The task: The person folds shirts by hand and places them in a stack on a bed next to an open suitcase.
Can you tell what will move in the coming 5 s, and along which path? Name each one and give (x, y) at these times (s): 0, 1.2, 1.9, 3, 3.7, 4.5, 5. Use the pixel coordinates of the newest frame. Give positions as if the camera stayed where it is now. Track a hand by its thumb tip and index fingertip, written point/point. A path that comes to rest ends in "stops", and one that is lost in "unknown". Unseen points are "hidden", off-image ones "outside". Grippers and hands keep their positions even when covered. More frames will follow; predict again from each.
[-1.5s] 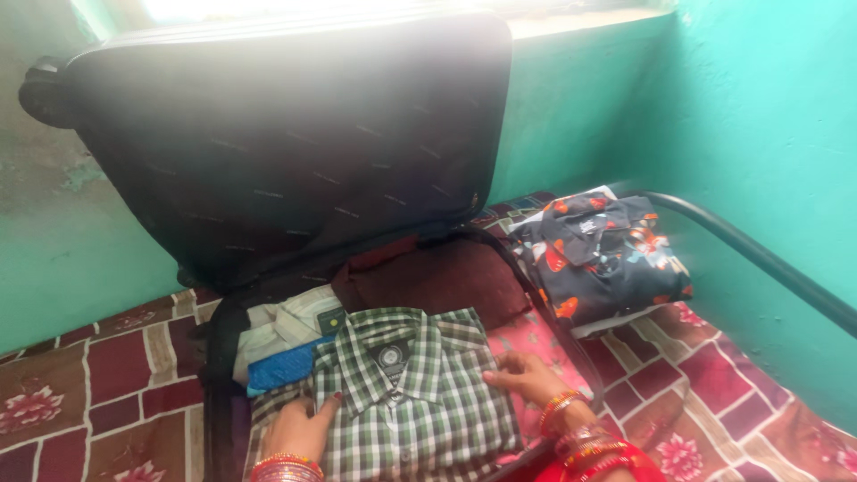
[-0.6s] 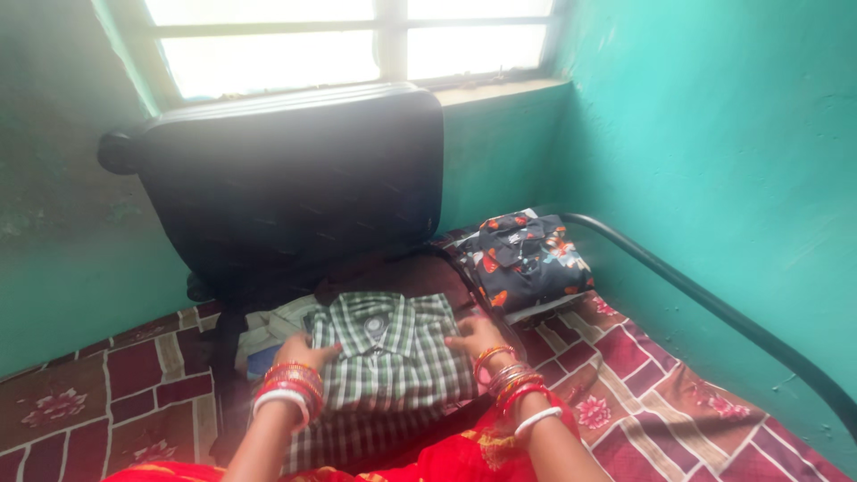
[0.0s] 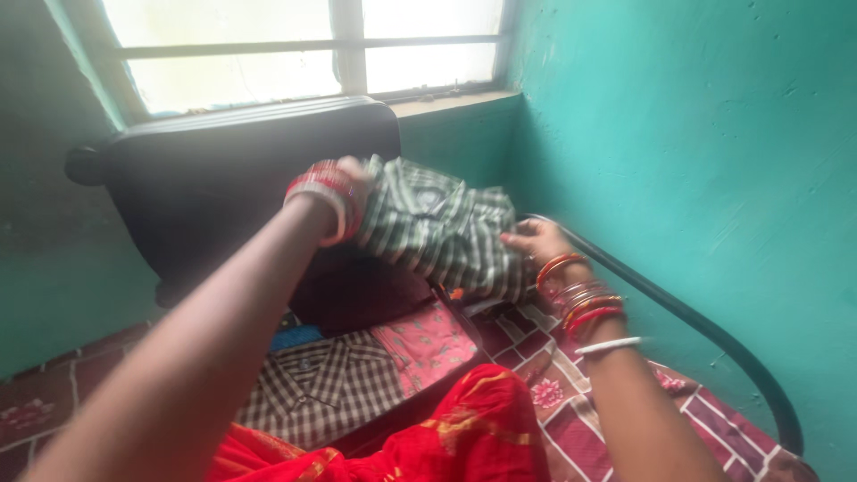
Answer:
green and white plaid shirt: (439, 232) (492, 288) (474, 238) (473, 250) (469, 238) stops
left hand: (362, 183)/(351, 187) (456, 294)/(438, 289) (485, 257)/(476, 227) (436, 275)/(436, 252) (429, 298)/(431, 284) (385, 316)/(381, 275) (397, 314)/(377, 269)
right hand: (503, 236)/(511, 228) (542, 285)/(552, 280) (480, 233)/(480, 214) (469, 239)/(475, 218) (447, 289)/(445, 237) (393, 286)/(410, 263) (390, 280)/(418, 271)

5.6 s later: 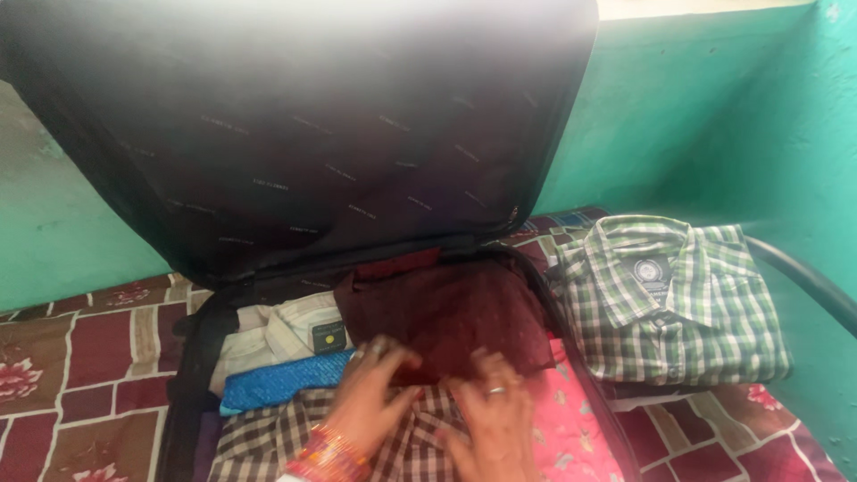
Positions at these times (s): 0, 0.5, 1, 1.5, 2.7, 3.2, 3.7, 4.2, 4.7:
brown and beige checked shirt: (328, 439) (328, 439) (331, 480) (315, 462) (431, 349) (431, 354) (431, 365) (446, 407) (438, 397)
left hand: (419, 395)/(415, 361) outside/(361, 450) outside/(351, 454) outside/(336, 439) (400, 408)/(390, 369) (354, 338)/(326, 310) (338, 363)/(346, 336) outside (405, 449)/(423, 386)
right hand: (439, 433)/(448, 379) outside/(374, 456) outside/(371, 450) outside/(351, 445) (504, 398)/(483, 348) (496, 325)/(512, 283) (496, 357)/(504, 330) outside (545, 426)/(524, 388)

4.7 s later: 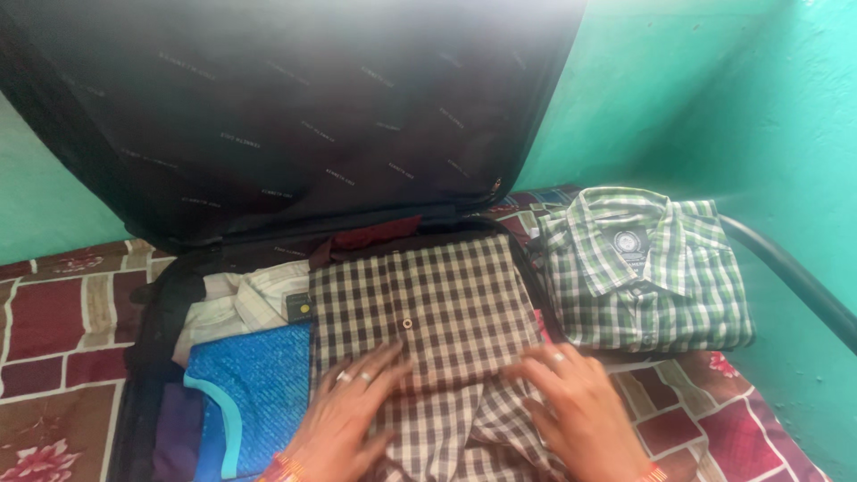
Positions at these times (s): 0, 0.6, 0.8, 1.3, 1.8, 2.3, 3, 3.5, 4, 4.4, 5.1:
brown and beige checked shirt: (428, 375) (416, 348) (404, 340) (414, 366) (421, 386) (403, 368) (345, 357) (351, 360) (356, 365) (334, 343) (301, 347)
left hand: (387, 432)/(406, 367) (383, 343)/(398, 314) (354, 336)/(354, 317) (328, 457)/(294, 426) (311, 480)/(298, 450) (261, 449)/(259, 409) (214, 356)/(161, 312) (229, 402)/(166, 382) (223, 406)/(182, 383) (180, 390)/(145, 363) (133, 361)/(95, 338)
right hand: (531, 405)/(511, 367) (449, 317)/(425, 296) (438, 312)/(413, 291) (402, 282)/(404, 234) (411, 295)/(416, 258) (433, 278)/(450, 245) (470, 323)/(494, 311) (442, 319)/(477, 286) (413, 362)/(426, 310) (505, 314)/(492, 288) (477, 322)/(502, 289)

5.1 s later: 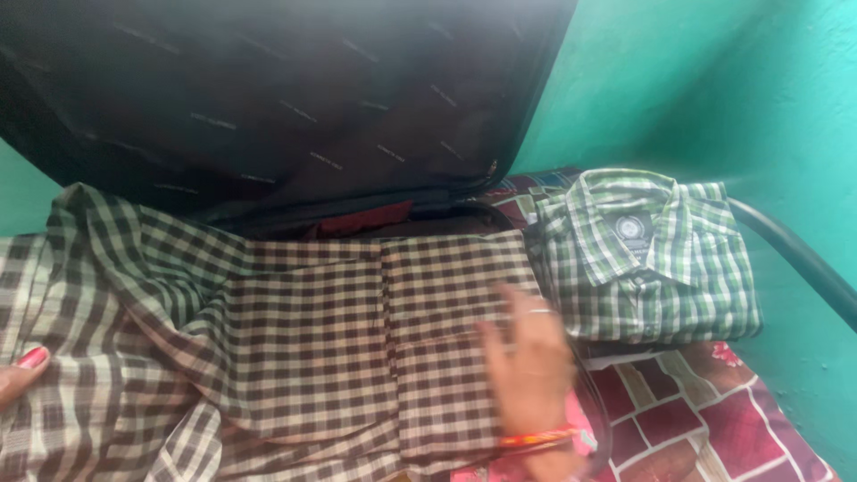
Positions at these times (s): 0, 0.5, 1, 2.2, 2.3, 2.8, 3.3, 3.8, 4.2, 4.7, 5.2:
brown and beige checked shirt: (281, 355) (288, 353) (302, 360) (280, 356) (280, 357) (379, 347) (339, 370) (343, 370) (360, 369) (366, 367) (370, 366)
left hand: (99, 374)/(57, 349) (98, 372)/(53, 348) (94, 369)/(47, 344) (106, 370)/(54, 345) (106, 370)/(54, 345) (189, 416)/(136, 381) (207, 438)/(156, 411) (206, 436)/(148, 407) (304, 415)/(280, 362) (379, 422)/(357, 422) (383, 417)/(368, 414)
right hand: (475, 325)/(502, 287) (394, 353)/(416, 298) (583, 319)/(566, 295) (501, 337)/(543, 321) (497, 338)/(536, 316) (583, 292)/(611, 244) (376, 367)/(387, 309) (381, 370)/(378, 319) (362, 393)/(359, 320) (532, 465)/(530, 393) (546, 444)/(554, 384)

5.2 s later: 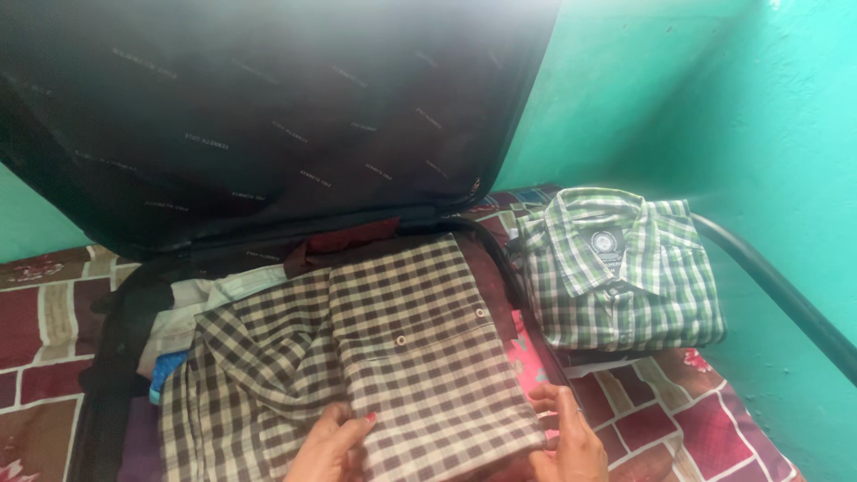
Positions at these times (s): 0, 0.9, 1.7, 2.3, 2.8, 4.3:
brown and beige checked shirt: (359, 372) (352, 377) (390, 367) (386, 366) (324, 363) (305, 391)
left hand: (371, 423)/(356, 420) (379, 447)/(348, 385) (346, 469)/(341, 467) (341, 471)/(323, 435) (271, 392)/(274, 366) (248, 397)/(219, 372)
right hand: (530, 447)/(537, 387) (493, 376)/(516, 349) (495, 355)/(496, 320) (499, 359)/(503, 324) (326, 443)/(335, 390) (341, 413)/(342, 358)

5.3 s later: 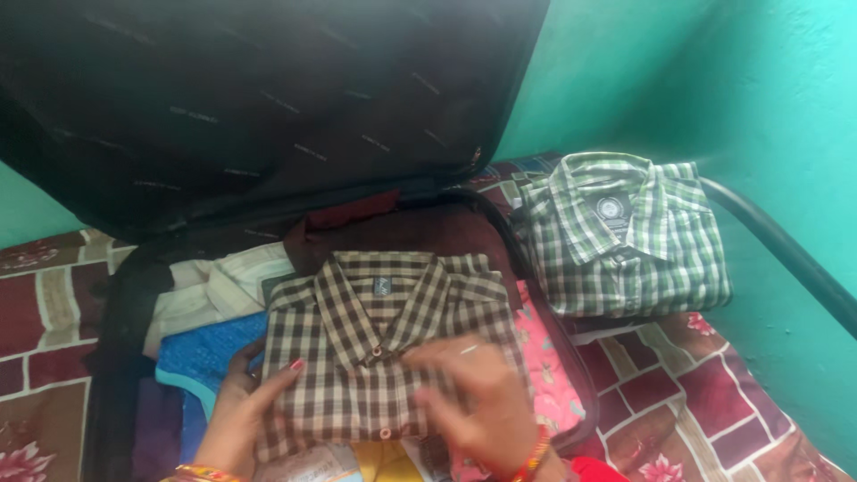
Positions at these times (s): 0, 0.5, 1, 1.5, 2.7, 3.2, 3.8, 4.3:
brown and beige checked shirt: (382, 351) (382, 356) (381, 362) (374, 374) (481, 340) (617, 370) (627, 244) (667, 218)
left hand: (291, 359)/(274, 340) (287, 327)/(273, 318) (280, 337)/(251, 322) (284, 369)/(257, 357) (355, 304)/(333, 242) (510, 345)/(483, 278) (564, 248)/(507, 225) (670, 241)/(656, 185)
right hand: (429, 390)/(421, 353) (465, 307)/(483, 286) (474, 301)/(501, 285) (486, 333)/(504, 329) (656, 325)/(640, 285) (781, 328)/(756, 303) (741, 221)/(750, 203) (694, 213)/(719, 184)

